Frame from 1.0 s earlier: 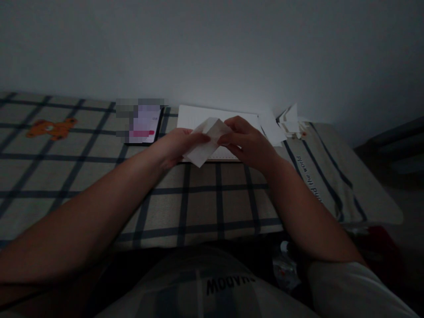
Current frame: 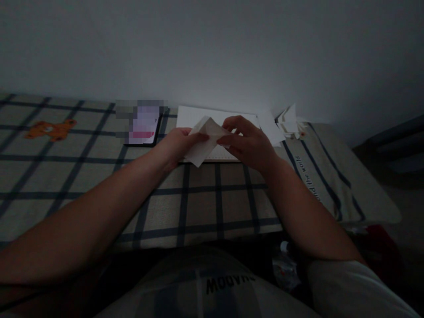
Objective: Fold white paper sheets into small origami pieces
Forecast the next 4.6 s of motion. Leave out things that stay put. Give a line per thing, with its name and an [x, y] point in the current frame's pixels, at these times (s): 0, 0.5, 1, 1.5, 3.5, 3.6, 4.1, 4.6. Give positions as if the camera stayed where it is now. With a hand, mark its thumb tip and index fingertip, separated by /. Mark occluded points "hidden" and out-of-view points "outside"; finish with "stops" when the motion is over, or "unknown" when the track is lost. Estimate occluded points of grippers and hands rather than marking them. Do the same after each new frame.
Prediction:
right hand: [224, 145]/[218, 145] [225, 146]/[216, 126] [214, 130]/[214, 134] [212, 129]/[214, 135] stops

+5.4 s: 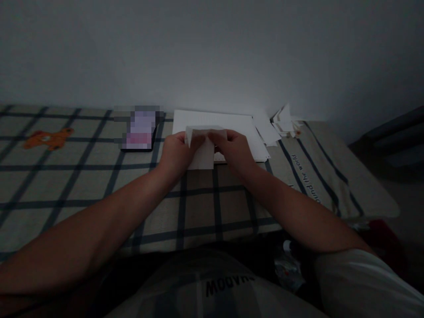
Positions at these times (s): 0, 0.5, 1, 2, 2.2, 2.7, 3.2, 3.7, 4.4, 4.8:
partly folded white origami paper: [203, 146] [204, 147] [205, 148] [198, 145] [198, 145] [207, 151] [210, 155] [210, 159] [209, 167] [206, 168]
right hand: [208, 132]/[210, 142] [209, 131]/[209, 139] [213, 127]/[212, 139] [218, 126]/[212, 129] [214, 129]/[210, 131] [216, 133]/[216, 137] [213, 133]/[218, 142] [212, 138]/[221, 151] [209, 149]/[219, 152] [213, 151]/[220, 155]

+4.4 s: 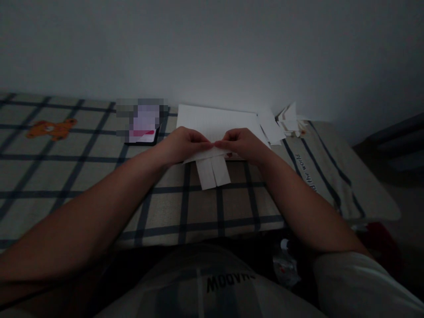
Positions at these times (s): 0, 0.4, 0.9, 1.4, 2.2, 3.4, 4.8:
partly folded white origami paper: [212, 163] [209, 164] [208, 162] [208, 161] [220, 157] [216, 165] [213, 144]
left hand: [214, 147]/[209, 149] [212, 148]/[208, 151] [208, 146]/[205, 150] [207, 146]/[205, 150] [206, 149]/[207, 145] [217, 151]/[212, 154] [210, 142]/[205, 138]
right hand: [213, 145]/[223, 148] [217, 147]/[223, 152] [221, 147]/[228, 153] [224, 142]/[235, 151] [225, 139]/[233, 146] [215, 142]/[222, 146] [220, 140]/[226, 143]

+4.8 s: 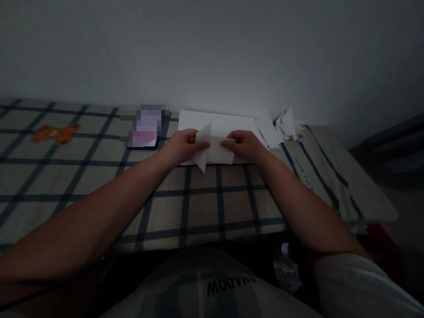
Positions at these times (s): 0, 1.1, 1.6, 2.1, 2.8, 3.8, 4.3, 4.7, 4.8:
left hand: [210, 146]/[206, 142] [206, 136]/[202, 142] [208, 139]/[206, 141] unknown
right hand: [220, 144]/[226, 147] [222, 146]/[216, 131] [225, 145]/[216, 140] [223, 146]/[220, 147] [221, 143]/[222, 147] [220, 142]/[223, 148] [220, 139]/[220, 144] [232, 124]/[218, 131] [225, 132]/[215, 134]

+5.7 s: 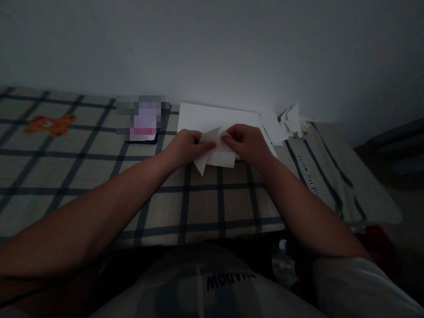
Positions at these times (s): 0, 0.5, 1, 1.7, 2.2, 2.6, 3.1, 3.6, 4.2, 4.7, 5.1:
partly folded white origami paper: [214, 152] [214, 154] [213, 154] [214, 156] [214, 153] [214, 152] [215, 152] [215, 155] [214, 156] [215, 154] [209, 127]
left hand: [214, 146]/[205, 152] [215, 149]/[206, 154] [213, 143]/[202, 152] [217, 145]/[203, 155] [211, 151]/[208, 152] [216, 146]/[208, 152] [216, 146]/[205, 155] [214, 148]/[197, 156] [213, 147]/[200, 154] [212, 145]/[205, 152] [202, 125]/[199, 135]
right hand: [222, 138]/[225, 141] [222, 139]/[224, 143] [218, 144]/[220, 148] [218, 144]/[225, 151] [219, 141]/[227, 149] [220, 141]/[225, 148] [220, 141]/[227, 149] [219, 143]/[224, 151] [219, 147]/[220, 151] [220, 145]/[218, 146] [215, 137]/[224, 121]

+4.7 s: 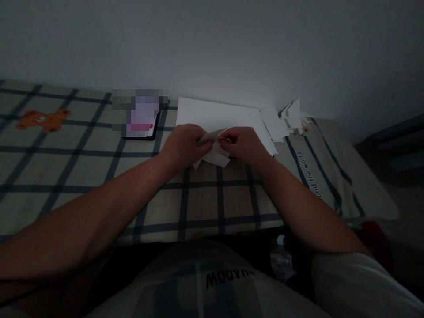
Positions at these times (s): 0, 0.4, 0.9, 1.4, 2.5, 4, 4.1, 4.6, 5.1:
partly folded white origami paper: [214, 150] [208, 122] [213, 121] [212, 119] [212, 119] [211, 120] [211, 120] [207, 118] [206, 114]
left hand: [211, 142]/[204, 149] [201, 120]/[198, 131] [213, 130]/[209, 132] [208, 125]/[209, 130] [203, 123]/[206, 129] [206, 123]/[208, 130] [208, 125]/[209, 131] [206, 127]/[204, 126] [208, 124]/[206, 120]
right hand: [219, 142]/[217, 142] [215, 133]/[223, 116] [226, 125]/[229, 125] [224, 130]/[220, 127] [221, 139]/[210, 133] [222, 141]/[210, 136] [222, 141]/[211, 136] [222, 138]/[213, 135] [227, 133]/[219, 130]

